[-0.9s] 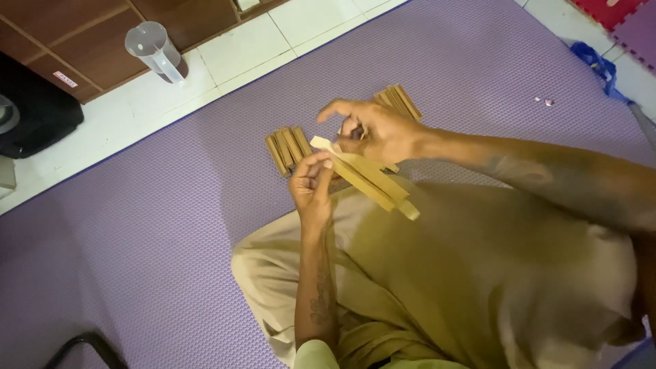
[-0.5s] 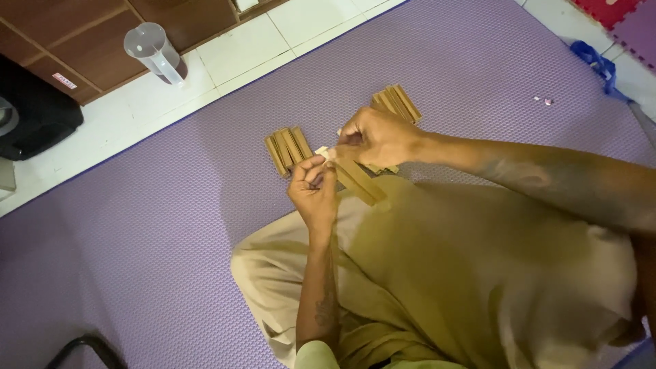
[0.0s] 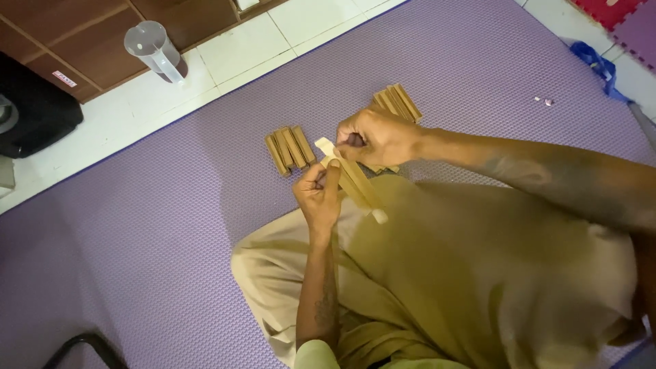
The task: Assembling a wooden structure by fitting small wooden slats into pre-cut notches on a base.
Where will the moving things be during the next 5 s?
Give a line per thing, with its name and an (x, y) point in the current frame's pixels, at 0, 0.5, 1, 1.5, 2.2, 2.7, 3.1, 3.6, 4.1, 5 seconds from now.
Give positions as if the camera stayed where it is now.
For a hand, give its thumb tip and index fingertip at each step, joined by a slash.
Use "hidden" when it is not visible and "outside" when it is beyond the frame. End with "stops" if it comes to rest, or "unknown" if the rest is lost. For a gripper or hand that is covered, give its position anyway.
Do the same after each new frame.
long tan folding slat with end tabs: (353, 181) (371, 183) (371, 182) (350, 162) (334, 159) (326, 161) (335, 179) (341, 187) (342, 185) (354, 189)
left hand: (335, 168)/(338, 168) (339, 162)/(333, 165) (342, 163)/(335, 162) (321, 161)/(293, 149) (321, 162)/(309, 144) (318, 162)/(316, 144) (334, 165)/(340, 164) (342, 171)/(347, 167) (335, 167)/(349, 163) (344, 165)/(360, 154)
right hand: (341, 151)/(343, 157) (347, 154)/(343, 160) (347, 153)/(350, 161) (345, 153)/(342, 159) (335, 158)/(335, 151) (326, 170)/(322, 166) (337, 157)/(327, 145) (339, 144)/(337, 140) (342, 148)/(334, 150) (354, 152)/(359, 151)

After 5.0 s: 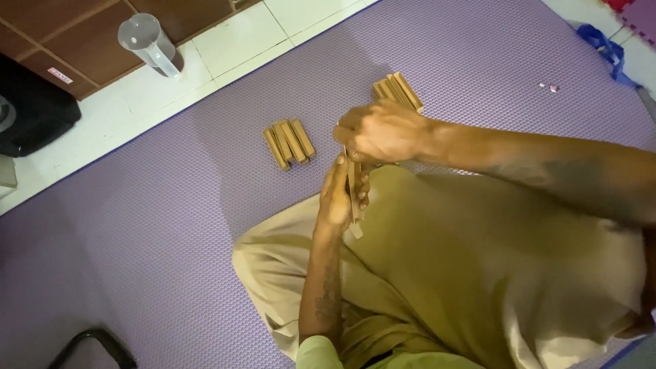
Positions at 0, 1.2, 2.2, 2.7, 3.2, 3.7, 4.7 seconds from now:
long tan folding slat with end tabs: (353, 182) (353, 170) (358, 166) (351, 169) (357, 180) (360, 186) (356, 186)
left hand: (342, 158)/(359, 147) (351, 170)/(351, 159) (345, 161)/(331, 152) (339, 158)/(307, 135) (340, 159)/(318, 132) (344, 164)/(326, 142) (340, 167)/(327, 144)
right hand: (352, 145)/(357, 144) (342, 124)/(339, 115) (333, 135)/(326, 127) (339, 144)/(322, 132) (339, 141)/(337, 138) (347, 140)/(345, 139) (338, 140)/(332, 148)

